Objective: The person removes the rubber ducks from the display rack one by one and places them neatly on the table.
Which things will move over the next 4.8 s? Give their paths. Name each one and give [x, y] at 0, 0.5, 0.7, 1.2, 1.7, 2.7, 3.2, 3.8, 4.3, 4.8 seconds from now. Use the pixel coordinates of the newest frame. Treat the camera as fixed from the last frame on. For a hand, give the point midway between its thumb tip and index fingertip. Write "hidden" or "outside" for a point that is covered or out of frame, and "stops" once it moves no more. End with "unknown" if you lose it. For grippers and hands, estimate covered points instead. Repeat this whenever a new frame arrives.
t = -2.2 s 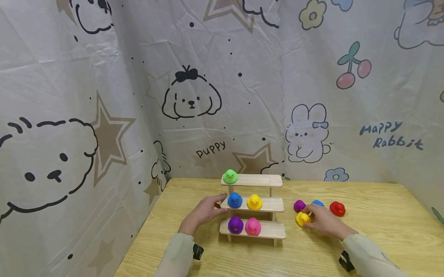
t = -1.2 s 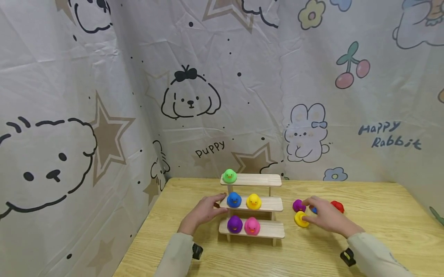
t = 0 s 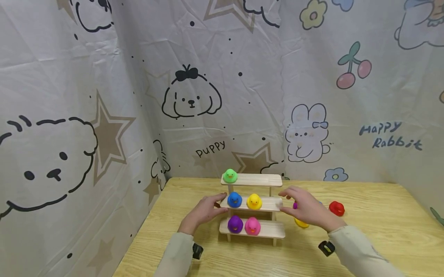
yellow rubber duck: [255, 202] [255, 202] [255, 202] [255, 202] [255, 202] [254, 202] [256, 202] [269, 203] [282, 202] [294, 202]
right hand: [277, 201] [267, 200] [264, 200] [260, 199] [255, 199] [250, 200] [252, 200] [265, 199] [277, 199] [289, 201]

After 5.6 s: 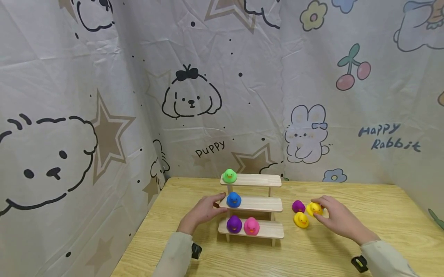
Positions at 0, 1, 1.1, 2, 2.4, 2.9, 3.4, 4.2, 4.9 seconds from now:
yellow rubber duck: [314, 209] [324, 219] [324, 220] [322, 222] stops
right hand: [309, 207] [319, 217] [320, 218] [317, 221] [316, 221] [317, 221] [313, 218] [301, 219] [282, 223]

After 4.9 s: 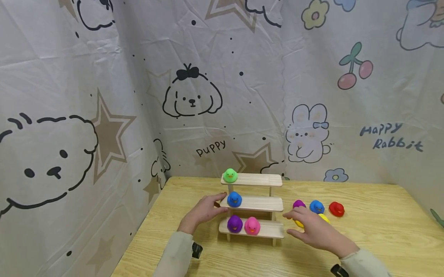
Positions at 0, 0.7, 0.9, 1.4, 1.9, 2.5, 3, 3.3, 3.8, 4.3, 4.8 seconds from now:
pink rubber duck: [253, 226] [253, 226] [253, 226] [253, 226] [253, 226] [252, 226] [252, 226] [252, 226] [258, 226] [266, 226] [280, 222]
right hand: [283, 223] [269, 223] [267, 223] [258, 223] [251, 225] [249, 225] [248, 225] [248, 226] [255, 224] [262, 223] [275, 220]

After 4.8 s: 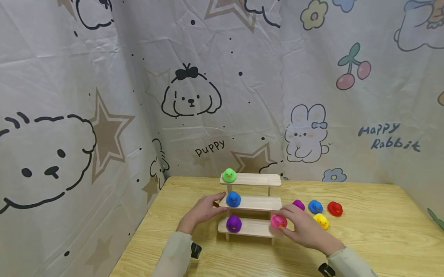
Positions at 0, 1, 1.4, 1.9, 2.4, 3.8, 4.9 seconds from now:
pink rubber duck: [279, 222] [302, 220] [312, 216] [325, 214] [335, 215] [341, 223] [340, 223]
right hand: [274, 220] [297, 218] [308, 215] [318, 211] [328, 213] [335, 222] [334, 223]

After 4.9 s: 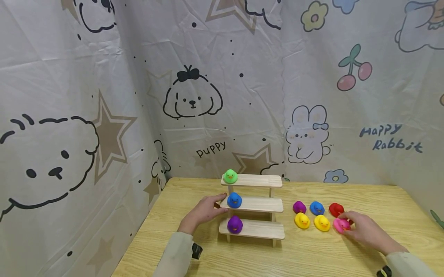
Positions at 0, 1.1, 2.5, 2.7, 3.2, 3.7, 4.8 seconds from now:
right hand: [336, 225] [336, 225] [313, 214] [308, 211] [294, 208] [276, 200] [245, 184]

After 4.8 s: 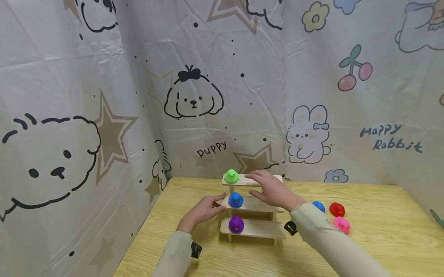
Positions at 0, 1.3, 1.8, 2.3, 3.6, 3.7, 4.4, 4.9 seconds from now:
green rubber duck: [232, 177] [232, 176] [232, 176] [234, 177] [270, 177] [274, 178] [295, 187] [303, 202]
right hand: [246, 184] [230, 175] [229, 175] [231, 174] [266, 175] [269, 175] [289, 185] [298, 199]

